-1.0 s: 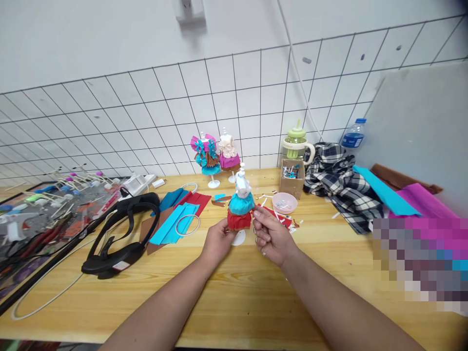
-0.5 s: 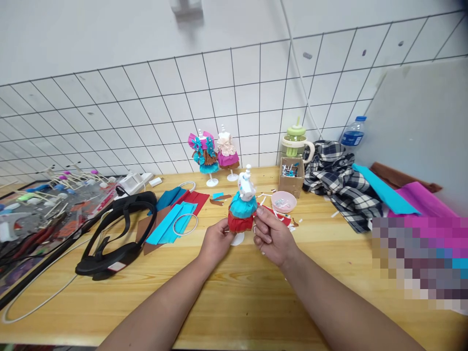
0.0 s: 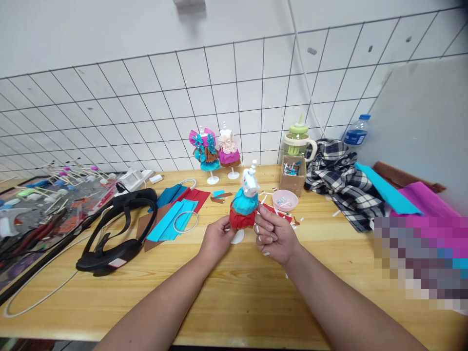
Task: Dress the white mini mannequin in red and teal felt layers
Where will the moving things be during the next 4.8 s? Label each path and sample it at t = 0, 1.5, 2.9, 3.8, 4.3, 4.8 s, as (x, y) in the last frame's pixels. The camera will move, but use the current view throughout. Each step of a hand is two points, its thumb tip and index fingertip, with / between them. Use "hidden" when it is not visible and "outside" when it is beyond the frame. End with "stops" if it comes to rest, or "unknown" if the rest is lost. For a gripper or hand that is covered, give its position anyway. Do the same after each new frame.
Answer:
white mini mannequin in teal and red skirt: (244, 206) (235, 205) (224, 206) (229, 205) (237, 208) (233, 207)
right hand: (259, 210)/(263, 213) (257, 213)/(250, 209) (258, 227)/(239, 215) (256, 218)/(244, 213) (253, 213)/(260, 223) (253, 222)/(251, 219)

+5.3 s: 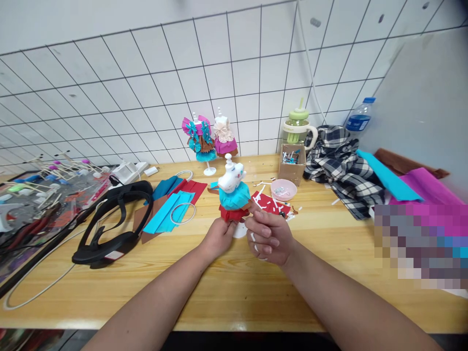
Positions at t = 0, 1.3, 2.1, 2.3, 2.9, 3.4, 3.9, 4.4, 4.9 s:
white mini mannequin in teal and red skirt: (234, 199) (230, 190) (238, 189) (229, 187) stops
left hand: (238, 220)/(244, 223) (241, 215)/(237, 215) (240, 214)/(239, 209) (237, 211)/(236, 208) (239, 214)/(236, 209) (237, 213)/(233, 210) (240, 216)/(236, 213) (239, 215)/(234, 213) (240, 215)/(233, 209)
right hand: (249, 213)/(244, 209) (255, 219)/(241, 199) (262, 212)/(256, 205) (257, 217)/(240, 201) (247, 206)/(247, 205) (241, 215)/(239, 211) (242, 216)/(248, 221) (242, 216)/(244, 217) (241, 218)/(241, 215)

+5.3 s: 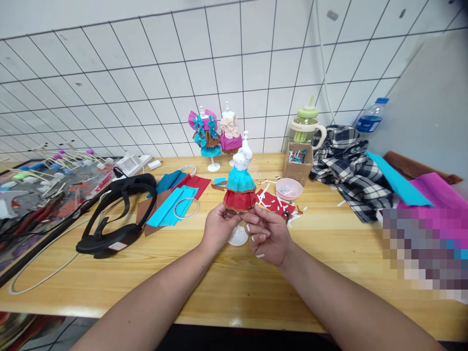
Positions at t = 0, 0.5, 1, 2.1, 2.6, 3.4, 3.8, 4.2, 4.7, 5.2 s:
white mini mannequin in teal and red skirt: (241, 187) (243, 189) (244, 189) (228, 180) (226, 175) (222, 174) (225, 179) (217, 183) (235, 192) (234, 192)
left hand: (247, 215)/(240, 211) (250, 217)/(242, 210) (249, 216)/(243, 210) (234, 203)/(226, 202) (228, 201)/(224, 200) (225, 199)/(231, 202) (240, 211)/(241, 206) (237, 207)/(238, 209) (238, 219)/(239, 229) (240, 219)/(241, 226)
right hand: (252, 207)/(257, 217) (251, 204)/(258, 217) (250, 204)/(252, 212) (256, 203)/(260, 195) (255, 201)/(255, 194) (234, 219)/(230, 218) (236, 223)/(237, 234) (241, 209)/(237, 206) (239, 214)/(239, 209) (245, 210)/(242, 205)

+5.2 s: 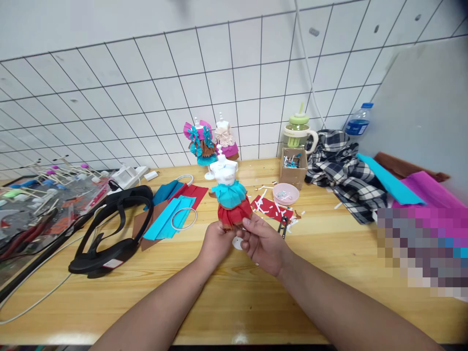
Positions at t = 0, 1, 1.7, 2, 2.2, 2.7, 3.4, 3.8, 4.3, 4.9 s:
white mini mannequin in teal and red skirt: (232, 201) (230, 201) (221, 193) (219, 193) (226, 195) (228, 195) (234, 198) (239, 201) (236, 201) (226, 196)
left hand: (239, 228)/(240, 234) (242, 227)/(243, 230) (236, 217)/(242, 217) (226, 214)/(232, 214) (224, 216)/(229, 218) (229, 218)/(235, 216) (230, 220)/(236, 218) (231, 223)/(234, 228) (235, 223)/(239, 227) (236, 221)/(243, 220)
right hand: (243, 220)/(240, 214) (257, 212)/(252, 205) (252, 213)/(250, 209) (259, 208)/(256, 208) (254, 212)/(248, 208) (252, 214)/(244, 206) (257, 214)/(249, 205) (262, 212)/(262, 211) (261, 216)/(256, 213) (263, 217)/(247, 202)

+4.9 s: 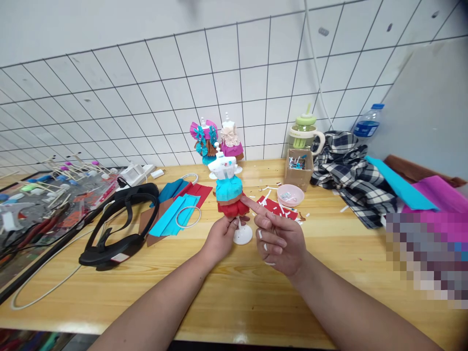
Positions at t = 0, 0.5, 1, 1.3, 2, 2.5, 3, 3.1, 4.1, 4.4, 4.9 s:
white mini mannequin in teal and red skirt: (230, 195) (236, 198) (208, 185) (225, 190) (227, 196) (219, 186) (217, 194) (218, 192) (236, 175) stops
left hand: (240, 220)/(246, 220) (241, 221)/(246, 223) (227, 207)/(228, 214) (231, 211)/(233, 217) (228, 213)/(234, 214) (227, 216)/(231, 221) (224, 214)/(229, 222) (224, 212)/(229, 220) (238, 197)/(243, 197) (238, 197)/(239, 194) (174, 215)/(171, 209)
right hand: (267, 216)/(252, 202) (266, 214)/(249, 200) (252, 216)/(247, 212) (245, 226)/(240, 222) (249, 223)/(244, 221) (229, 182)/(246, 193) (262, 197)/(258, 208) (264, 208)/(258, 217) (276, 219)/(269, 210) (279, 218)/(271, 210) (282, 232)/(266, 222)

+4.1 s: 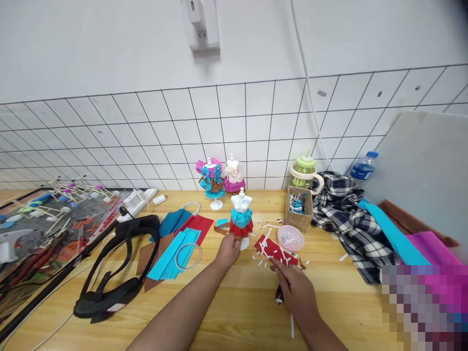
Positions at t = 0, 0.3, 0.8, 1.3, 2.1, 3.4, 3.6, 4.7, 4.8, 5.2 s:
plain folded red felt piece: (200, 225) (200, 225) (200, 225) (200, 225) (200, 225) (196, 223) (176, 214) (228, 317) (235, 310) (235, 283)
bright teal felt piece: (176, 253) (176, 253) (176, 253) (182, 252) (188, 254) (157, 265) stops
small black thread snips: (279, 293) (279, 293) (279, 293) (299, 283) (300, 276) hidden hidden hidden hidden (244, 285)
red sheet with white tape strips: (276, 252) (276, 252) (276, 252) (276, 252) (288, 261) (295, 261) stops
left hand: (241, 237)/(246, 237) (242, 238)/(242, 234) (177, 255)/(174, 246) (168, 254)/(167, 252) (177, 272)/(188, 263) (196, 228)/(195, 227) (172, 224)/(171, 220) (224, 299)/(233, 297) (230, 297)/(241, 297) (213, 271)/(226, 254)
right hand: (280, 271)/(272, 258) (283, 272)/(274, 260) (285, 286)/(269, 272) (311, 283)/(306, 280) (299, 278)/(291, 278) (310, 277)/(309, 270) (318, 278)/(307, 256) (260, 282)/(253, 278) (241, 294)/(240, 275) (244, 279)/(242, 278)

